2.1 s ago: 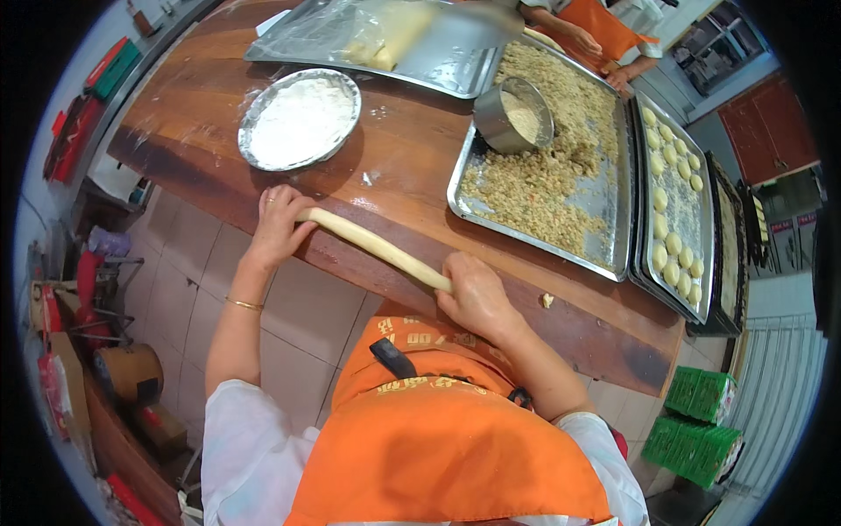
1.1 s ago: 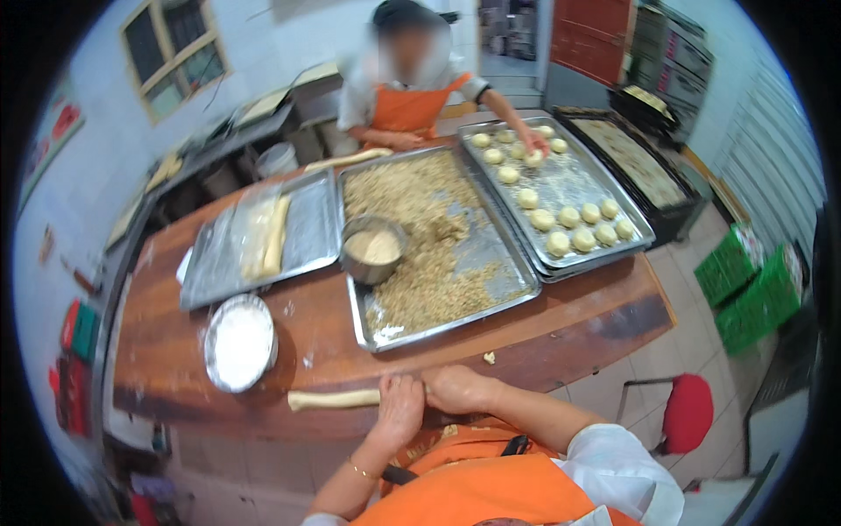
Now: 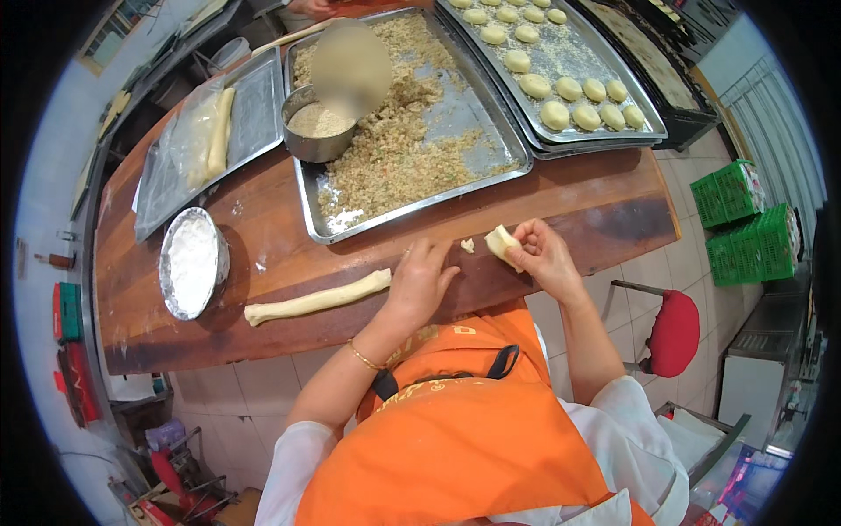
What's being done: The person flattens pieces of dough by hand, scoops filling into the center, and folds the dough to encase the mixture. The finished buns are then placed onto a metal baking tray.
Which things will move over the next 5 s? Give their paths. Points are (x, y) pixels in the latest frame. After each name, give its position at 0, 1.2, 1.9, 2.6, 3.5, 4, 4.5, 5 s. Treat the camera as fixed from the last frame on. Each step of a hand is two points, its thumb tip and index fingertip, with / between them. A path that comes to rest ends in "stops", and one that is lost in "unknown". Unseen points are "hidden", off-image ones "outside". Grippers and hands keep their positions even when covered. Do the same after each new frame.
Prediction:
dough piece for a round bun: (503, 246) (447, 265) (447, 265) (437, 267) (453, 269) (461, 270) (365, 277) (344, 274)
left hand: (450, 269)/(449, 244) (372, 286)/(373, 269) (376, 285)/(376, 272) (412, 258)/(426, 229) (501, 242)/(506, 201) (455, 271)/(463, 252) (364, 266)/(373, 257) (330, 256)/(339, 243)
right hand: (506, 250)/(511, 239) (488, 271)/(480, 268) (382, 286)/(379, 273) (447, 262)/(448, 257) (545, 248)/(526, 234) (495, 232)/(491, 222) (389, 155)/(393, 125) (385, 150)/(400, 152)

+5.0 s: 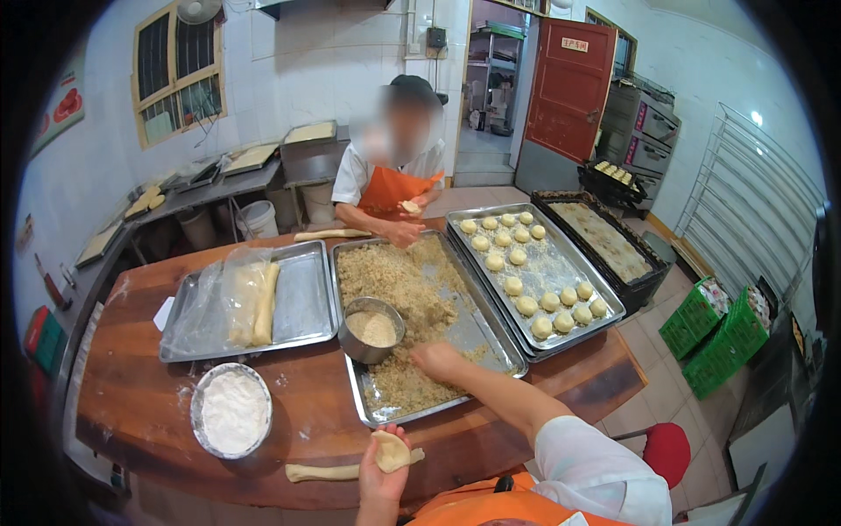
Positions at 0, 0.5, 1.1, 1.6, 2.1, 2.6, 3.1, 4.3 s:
dough piece for a round bun: (390, 451) (408, 448) (409, 441) (411, 441) (409, 436) (413, 431) (422, 386) (420, 368)
handful of crumbly filling: hidden hidden hidden (460, 346) (447, 342) (456, 355) (424, 384) (426, 371)
left hand: (370, 437)/(377, 428) (395, 435)/(401, 427) (394, 432)/(403, 424) (397, 431)/(405, 422) (398, 429)/(404, 422) (400, 421)/(409, 417) (402, 376)/(414, 367) (397, 353)/(413, 352)
right hand: (410, 358)/(420, 359) (429, 338)/(429, 345) (438, 337)/(440, 355) (465, 318)/(456, 336) (452, 323)/(438, 332) (455, 332)/(448, 348) (423, 391)/(415, 368) (427, 373)/(423, 360)

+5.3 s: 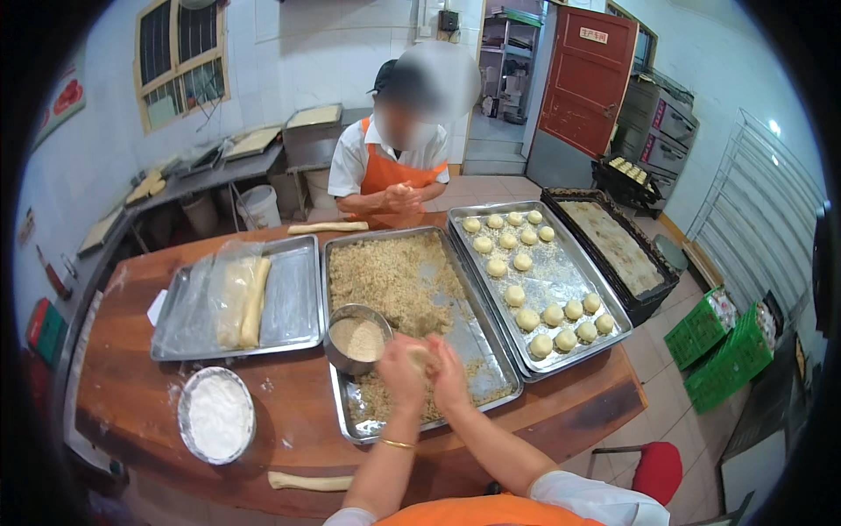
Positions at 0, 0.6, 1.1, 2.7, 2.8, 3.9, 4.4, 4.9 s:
dough piece for a round bun: (419, 359) (411, 404) (426, 398) (437, 399) (439, 397) (447, 415) stops
handful of crumbly filling: hidden (411, 401) (428, 397) hidden hidden hidden hidden hidden
left hand: (401, 337)/(416, 348) (393, 375)/(403, 383) (406, 385)/(427, 374) (413, 394)/(438, 380) (411, 398)/(440, 385) (417, 406)/(451, 393) (419, 407)/(448, 395) (420, 412)/(448, 400)
right hand: (430, 351)/(422, 346) (411, 408)/(401, 376) (430, 396)/(420, 361) (420, 417)/(412, 377) (422, 416)/(416, 375) (434, 407)/(413, 398) (439, 409)/(409, 399) (447, 406)/(409, 401)

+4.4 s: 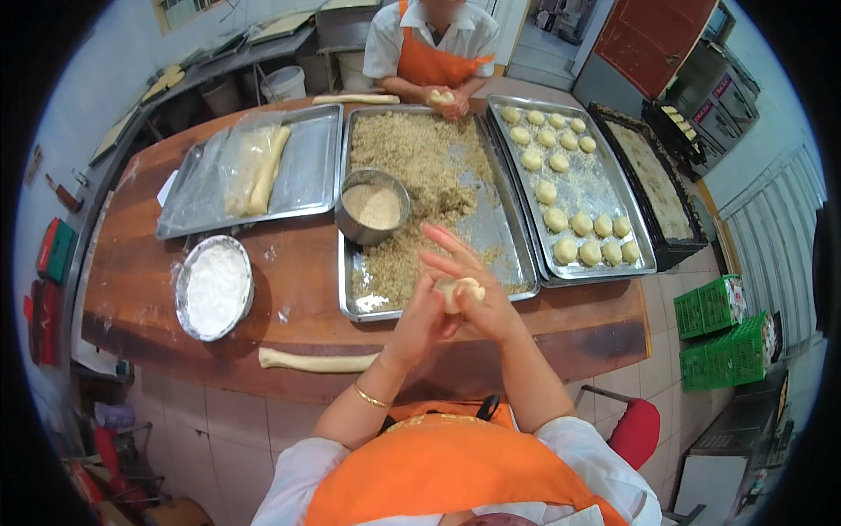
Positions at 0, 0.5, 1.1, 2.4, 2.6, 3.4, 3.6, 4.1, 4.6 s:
dough piece for a round bun: (457, 295) (456, 301) (458, 292) (457, 305) (462, 300) (443, 290) (447, 291) (433, 287) (427, 298)
left hand: (426, 283)/(460, 276) (427, 288)/(459, 283) (445, 292)/(458, 266) (439, 304)/(459, 284) (442, 303)/(464, 276) (426, 279)/(448, 274) (422, 274)/(447, 271) (412, 276)/(436, 271) (407, 276)/(430, 277)
right hand: (450, 285)/(417, 271) (460, 282)/(417, 272) (464, 277)/(421, 275) (476, 278)/(419, 290) (483, 271)/(428, 286) (440, 275)/(440, 267) (447, 280)/(458, 273) (457, 285)/(457, 277) (449, 300)/(448, 293)

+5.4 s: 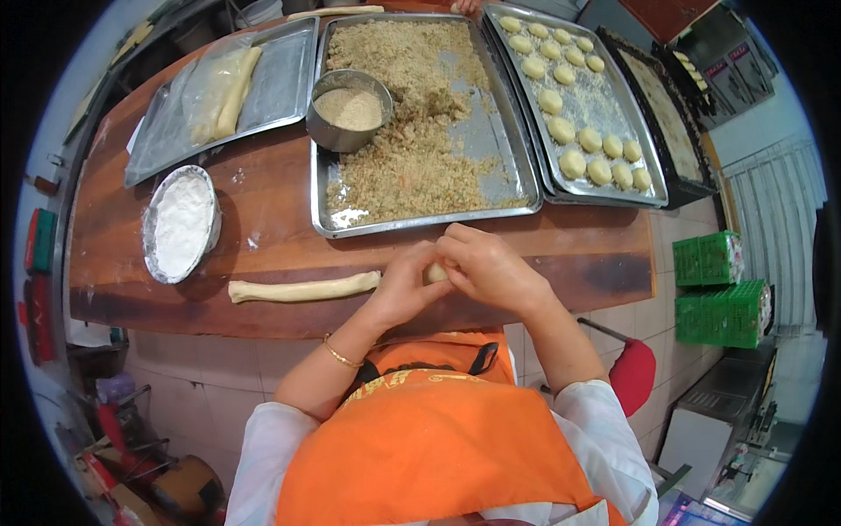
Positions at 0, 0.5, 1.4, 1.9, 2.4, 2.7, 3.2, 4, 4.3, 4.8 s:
long dough log: (305, 291) (305, 291) (305, 291) (305, 291) (305, 291) (305, 291) (305, 291) (294, 291) (289, 294) (276, 295)
dough piece for a round bun: (435, 272) (434, 274) (421, 278) (427, 268) (488, 209) (583, 116) (581, 100) hidden hidden hidden
left hand: (449, 286)/(449, 255) (447, 266)/(445, 238) (459, 247)/(463, 219) (436, 282)/(434, 245) (419, 236)/(443, 226) (376, 249)/(388, 238) (337, 240)/(346, 234) (338, 294)/(334, 279) (338, 291)/(339, 283) (343, 287)/(348, 258)
right hand: (449, 267)/(446, 260) (493, 266)/(488, 243) (515, 271)/(513, 254) (474, 283)/(473, 258) (483, 222)/(499, 178) (574, 120)/(588, 103) (616, 101)/(615, 98) (355, 292)/(358, 272) (347, 296)/(348, 280) (381, 271)/(371, 271)

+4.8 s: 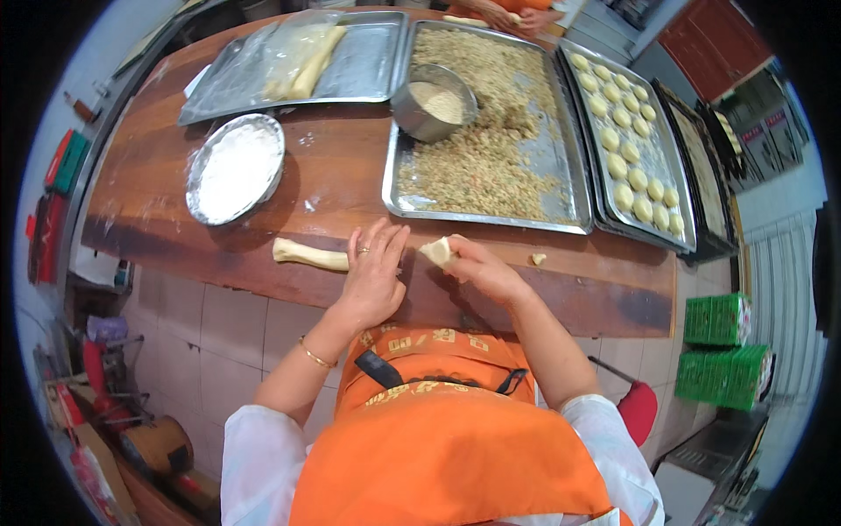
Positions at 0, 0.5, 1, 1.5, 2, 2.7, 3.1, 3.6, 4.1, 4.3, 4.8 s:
pale lump of dough: (438, 251) (444, 286) (430, 278) hidden hidden hidden hidden (438, 284) (447, 300) (450, 306) (450, 295)
left hand: (397, 268)/(409, 240) (443, 272)/(443, 267) (411, 270)/(416, 256) (374, 270)/(377, 252) (372, 266)/(378, 246) (375, 261)/(377, 250) (389, 263)/(388, 250) (387, 272)/(410, 228) (489, 285)/(510, 253) (492, 282)/(506, 245) (504, 277)/(524, 250)
right hand: (442, 258)/(430, 256) (526, 262)/(527, 250) (444, 289)/(444, 280) (402, 270)/(391, 243) (374, 262)/(366, 233) (383, 261)/(378, 240) (409, 254)/(404, 248) (443, 278)/(446, 276) (523, 265)/(519, 260) (541, 258)/(538, 250) (559, 281)/(556, 275)

